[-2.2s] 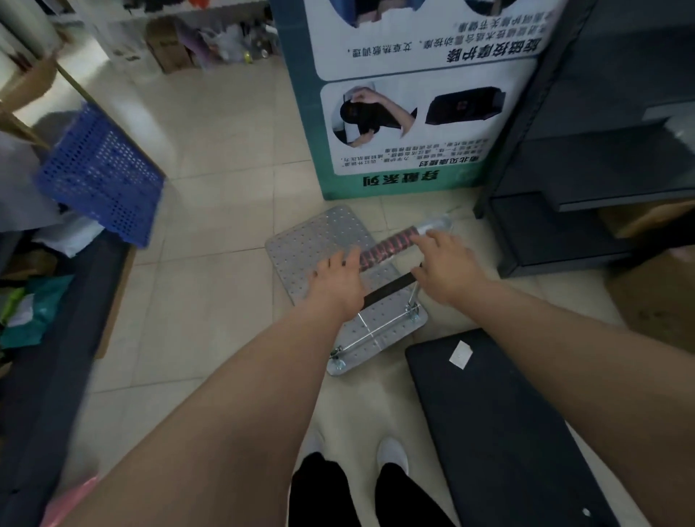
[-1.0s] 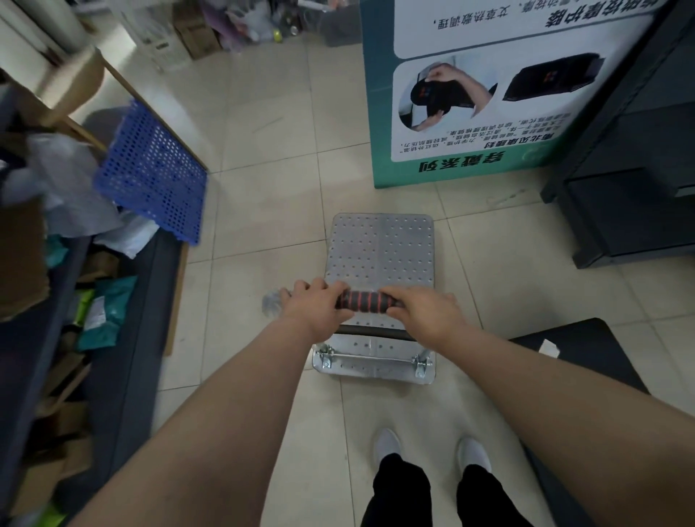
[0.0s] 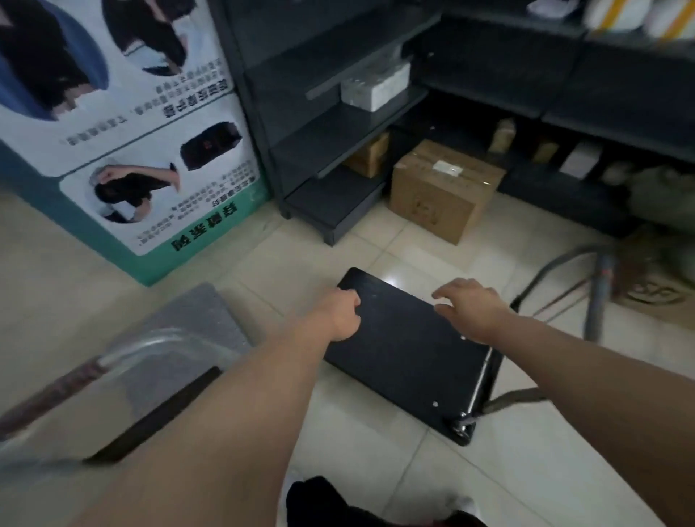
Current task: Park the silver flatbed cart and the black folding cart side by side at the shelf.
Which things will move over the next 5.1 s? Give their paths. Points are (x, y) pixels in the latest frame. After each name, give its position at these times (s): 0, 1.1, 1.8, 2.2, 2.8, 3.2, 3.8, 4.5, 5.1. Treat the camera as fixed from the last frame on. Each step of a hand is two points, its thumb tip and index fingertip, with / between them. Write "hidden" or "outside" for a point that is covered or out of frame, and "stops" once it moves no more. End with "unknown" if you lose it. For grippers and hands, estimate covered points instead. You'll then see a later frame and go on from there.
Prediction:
black folding cart: (415, 353) (535, 309) (551, 298) (479, 286) (391, 224) (357, 185) (300, 167) (276, 159) (290, 247)
left hand: (355, 315)/(355, 302) (603, 311)/(574, 304) (568, 334)/(552, 295) (482, 303)/(478, 276) (384, 240)/(383, 222) (347, 201)/(346, 186) (292, 177)/(294, 164) (274, 164)/(278, 151) (290, 185)/(273, 177)
right hand: (435, 302)/(432, 292) (616, 287)/(590, 272) (586, 279)/(559, 272) (513, 262)/(493, 256) (415, 212)/(403, 209) (376, 177)/(365, 177) (324, 156)/(315, 155) (307, 141)/(299, 140) (316, 160)/(300, 153)

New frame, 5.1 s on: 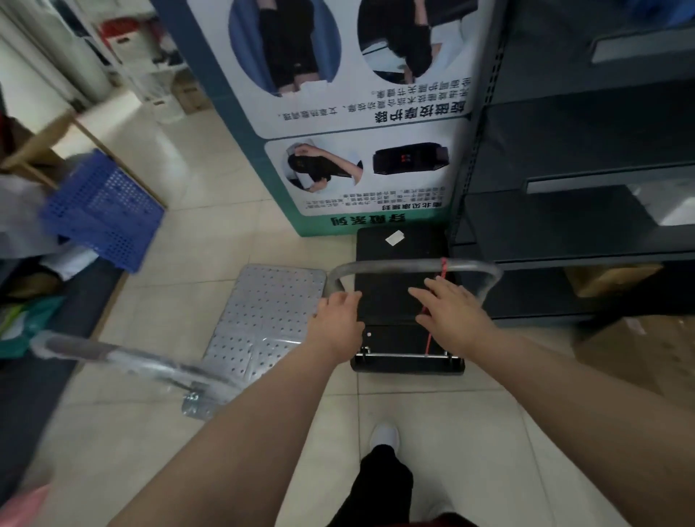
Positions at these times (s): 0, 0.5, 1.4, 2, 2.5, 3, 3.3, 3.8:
silver flatbed cart: (258, 335) (258, 335) (103, 374) (106, 349) (122, 369) (168, 386) (168, 380) (179, 331)
left hand: (359, 320)/(356, 290) (193, 395)/(190, 359) (20, 379)/(45, 342) (66, 358)/(86, 343) (102, 389)/(118, 376) (143, 394)/(159, 379) (142, 382)/(157, 370) (173, 334)/(189, 325)
right hand: (418, 312)/(412, 283) (275, 375)/(267, 347) (89, 378)/(107, 354) (109, 373)/(131, 358) (142, 385)/(155, 387) (197, 392)/(211, 394) (197, 385)/(211, 383) (225, 340)/(233, 327)

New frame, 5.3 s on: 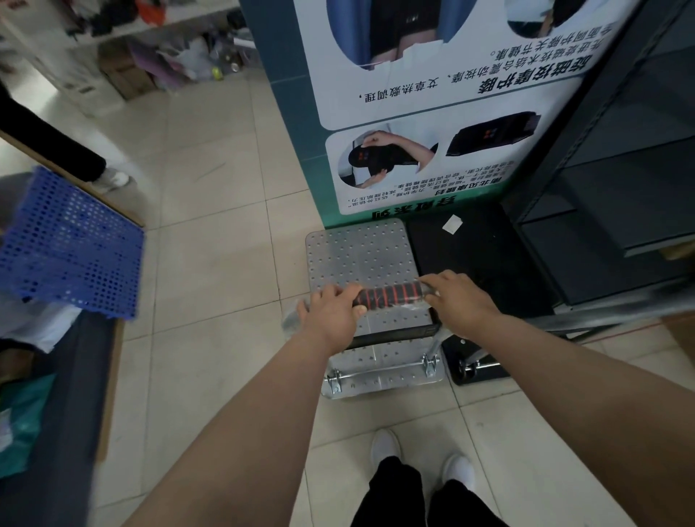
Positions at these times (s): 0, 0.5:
right hand: (426, 293)/(417, 281) (426, 312)/(424, 275)

